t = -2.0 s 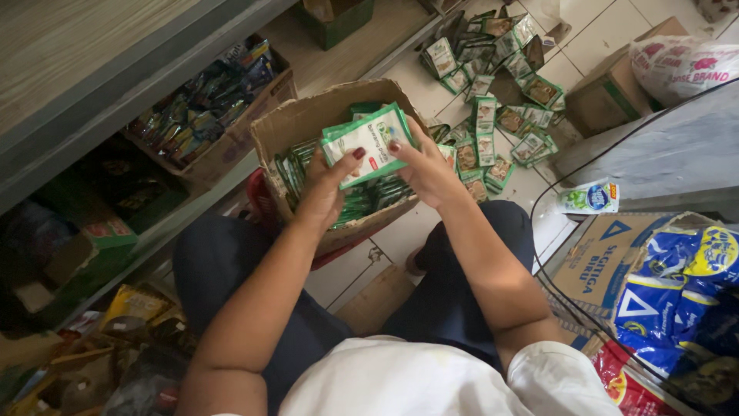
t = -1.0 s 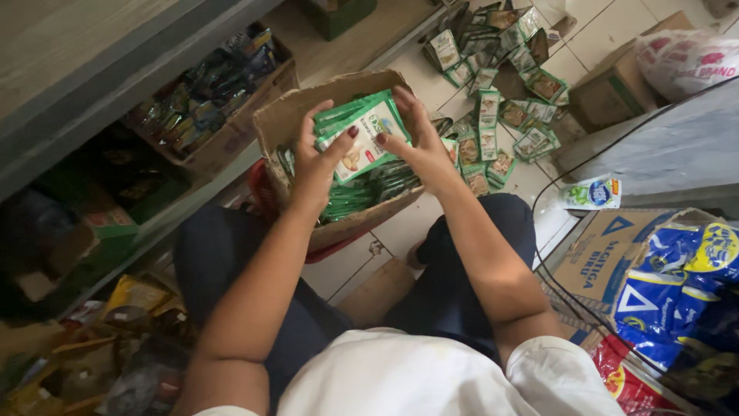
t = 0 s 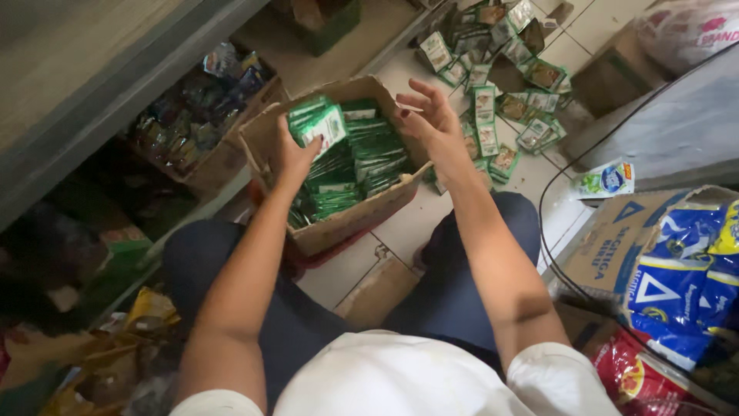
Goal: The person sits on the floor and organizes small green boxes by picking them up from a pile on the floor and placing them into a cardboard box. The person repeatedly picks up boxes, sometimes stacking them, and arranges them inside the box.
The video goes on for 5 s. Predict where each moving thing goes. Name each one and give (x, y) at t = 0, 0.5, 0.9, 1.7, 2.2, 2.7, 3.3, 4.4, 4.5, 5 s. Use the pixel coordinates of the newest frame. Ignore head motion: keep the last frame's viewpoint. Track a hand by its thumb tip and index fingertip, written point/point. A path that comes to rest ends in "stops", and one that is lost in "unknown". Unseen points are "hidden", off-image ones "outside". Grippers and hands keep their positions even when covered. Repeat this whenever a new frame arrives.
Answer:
small stack of green seasoning sachets: hidden hidden hidden (446, 145) (449, 141) (460, 115) (323, 153) (313, 144) (316, 144) (324, 151)
left hand: (319, 136)/(288, 112) (317, 135)/(294, 112) (345, 129)/(318, 92) (438, 165)/(416, 126) (437, 164)/(417, 124) (428, 159)/(407, 117) (325, 127)/(325, 121) (315, 157)/(299, 138) (313, 150)/(287, 131) (320, 136)/(294, 134)
right hand: (408, 114)/(411, 82) (444, 124)/(446, 93) (457, 130)/(461, 105) (445, 180)/(467, 155) (437, 148)/(462, 131) (467, 114)/(466, 114) (333, 180)/(323, 129) (338, 156)/(342, 142) (337, 157)/(342, 140) (342, 154)/(335, 129)

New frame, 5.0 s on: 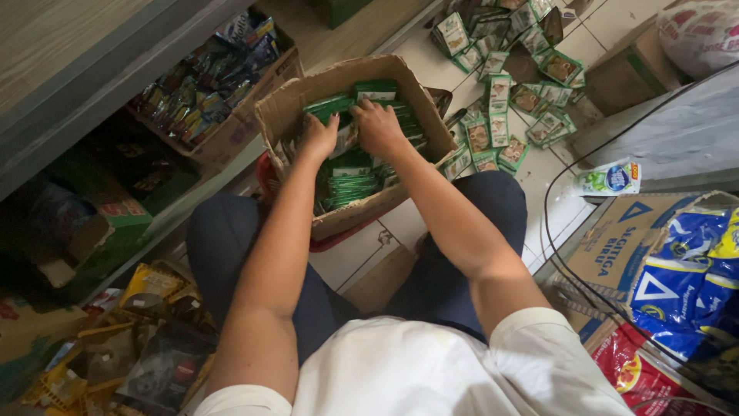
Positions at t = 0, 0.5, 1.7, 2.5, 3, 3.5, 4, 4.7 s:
thick stack of green seasoning sachets: hidden hidden (462, 137) (505, 76) (404, 112) (349, 87) (368, 111) (368, 124)
left hand: (336, 113)/(308, 110) (391, 149)/(366, 104) (416, 157)/(410, 127) (394, 143)/(392, 127) (419, 166)/(389, 89) (368, 121)/(323, 76) (328, 111)/(334, 93) (320, 106)/(337, 98)
right hand: (359, 134)/(354, 108) (449, 104)/(453, 80) (445, 135)/(481, 137) (499, 88)/(531, 61) (400, 114)/(404, 80) (385, 121)/(391, 69) (378, 123)/(401, 64) (376, 136)/(401, 72)

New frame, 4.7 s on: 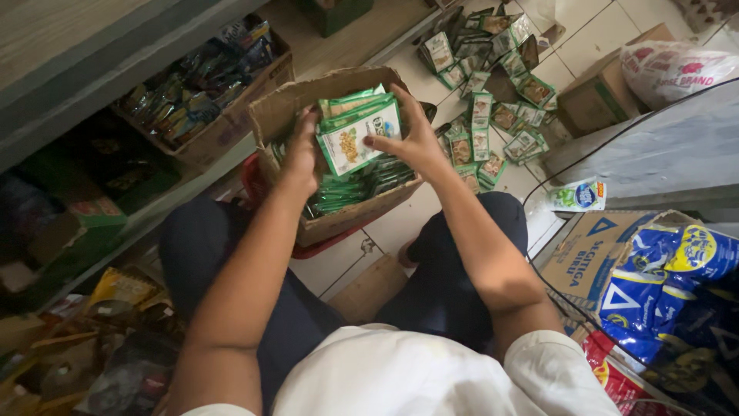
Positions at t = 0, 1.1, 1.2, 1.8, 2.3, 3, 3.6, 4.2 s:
thick stack of green seasoning sachets: (359, 132) (342, 152) (343, 152) (357, 138) (352, 133) hidden hidden hidden
folded strip of green coriander sachets: (433, 118) (433, 118) (433, 118) (433, 118) (433, 118) (442, 116) (475, 66) (353, 103)
left hand: (312, 111)/(329, 105) (333, 137)/(311, 125) (336, 129)/(311, 128) (363, 148)/(333, 120) (436, 121)/(426, 77) (456, 95)/(453, 68) (399, 143)/(393, 112) (352, 120)/(349, 105)
right hand: (366, 144)/(393, 84) (358, 172)/(359, 128) (360, 174)/(351, 121) (371, 154)/(368, 100) (443, 144)/(459, 127) (435, 133)/(442, 131) (486, 84)/(480, 82) (378, 139)/(370, 117)

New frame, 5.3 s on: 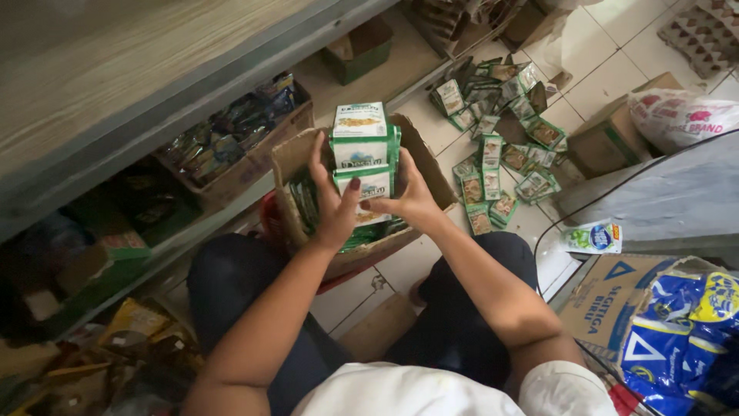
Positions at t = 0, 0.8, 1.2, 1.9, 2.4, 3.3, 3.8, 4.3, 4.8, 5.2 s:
folded strip of green coriander sachets: (364, 162) (364, 173) (359, 182) (366, 182) (375, 185) (343, 210) (344, 231) (331, 239) (344, 235) (348, 231)
left hand: (360, 178)/(324, 136) (345, 181)/(327, 134) (336, 173)/(325, 131) (351, 175)/(335, 123) (370, 168)/(345, 134) (327, 177)/(344, 199) (331, 172)/(341, 185) (340, 177)/(343, 199) (348, 190)/(337, 196) (337, 181)/(327, 179)
right hand: (367, 204)/(383, 143) (369, 208)/(382, 150) (381, 198)/(375, 155) (368, 209)/(375, 159) (377, 187)/(384, 155) (365, 230)/(368, 174) (366, 247)/(340, 214) (350, 249)/(319, 224) (366, 243)/(336, 217) (364, 244)/(344, 219)

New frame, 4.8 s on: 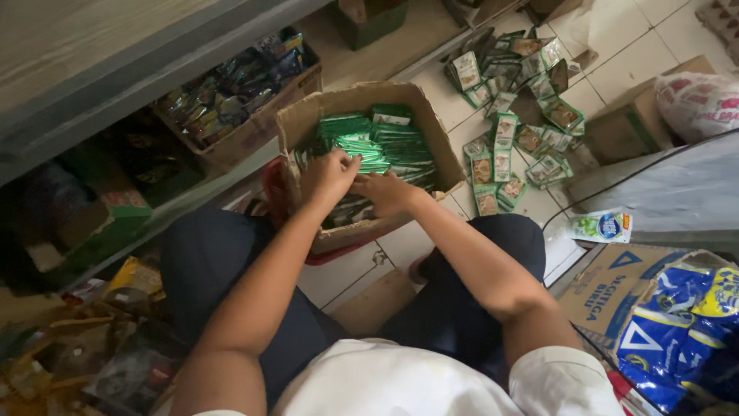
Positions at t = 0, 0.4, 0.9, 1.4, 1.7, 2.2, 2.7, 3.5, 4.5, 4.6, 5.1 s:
folded strip of green coriander sachets: (350, 206) (355, 202) (365, 197) (365, 197) (365, 197) (365, 197) (365, 197) (365, 197) hidden hidden hidden
strip of green and brown sachets: (486, 200) (486, 200) (486, 200) (486, 200) (486, 200) (486, 200) (486, 200) (495, 176) (533, 164) (458, 160) (356, 142)
folded strip of green garlic powder sachets: hidden hidden hidden hidden hidden hidden hidden hidden (578, 105) (505, 90) (418, 93)
left hand: (357, 160)/(346, 166) (346, 150)/(336, 148) (344, 147)/(339, 145) (350, 148)/(332, 142) (382, 160)/(367, 135) (424, 207)/(416, 169) (540, 250)/(555, 197) (487, 175)/(478, 132) (481, 220)/(475, 152) (457, 191)/(442, 138) (338, 114)/(339, 105)
right hand: (372, 215)/(343, 187) (370, 216)/(351, 189) (351, 180)/(354, 143) (352, 179)/(355, 144) (391, 164)/(399, 120) (588, 170)/(618, 140) (538, 189)/(550, 174) (497, 166)/(526, 151) (519, 159)/(582, 96) (459, 152)/(520, 81) (415, 107)/(413, 83)

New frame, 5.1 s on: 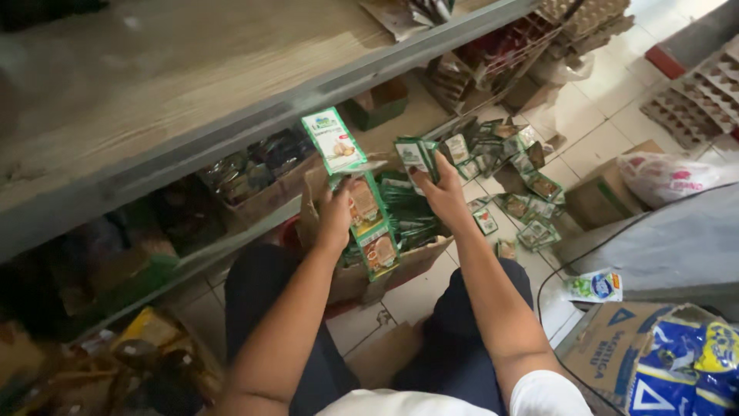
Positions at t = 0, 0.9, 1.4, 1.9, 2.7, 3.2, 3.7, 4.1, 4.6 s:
strip of green and brown sachets: (363, 202) (359, 210) (370, 228) (352, 220) (357, 213) (341, 205) (352, 213) (370, 219) (391, 207)
folded strip of green garlic powder sachets: (418, 162) (408, 177) (414, 175) (422, 174) (411, 180) (432, 213) (410, 184) (439, 193) (439, 193)
left hand: (349, 178)/(350, 171) (341, 189)/(336, 171) (353, 201)/(350, 189) (333, 186)/(331, 172) (340, 188)/(340, 175) (327, 185)/(328, 175) (333, 189)/(334, 180) (347, 194)/(351, 177) (386, 205)/(383, 198)
right hand: (415, 173)/(414, 154) (409, 178)/(406, 170) (418, 173)/(412, 162) (428, 176)/(419, 162) (415, 182)/(420, 183) (380, 272)/(372, 266) (401, 193)/(402, 182) (374, 205)/(368, 192) (408, 179)/(401, 174)

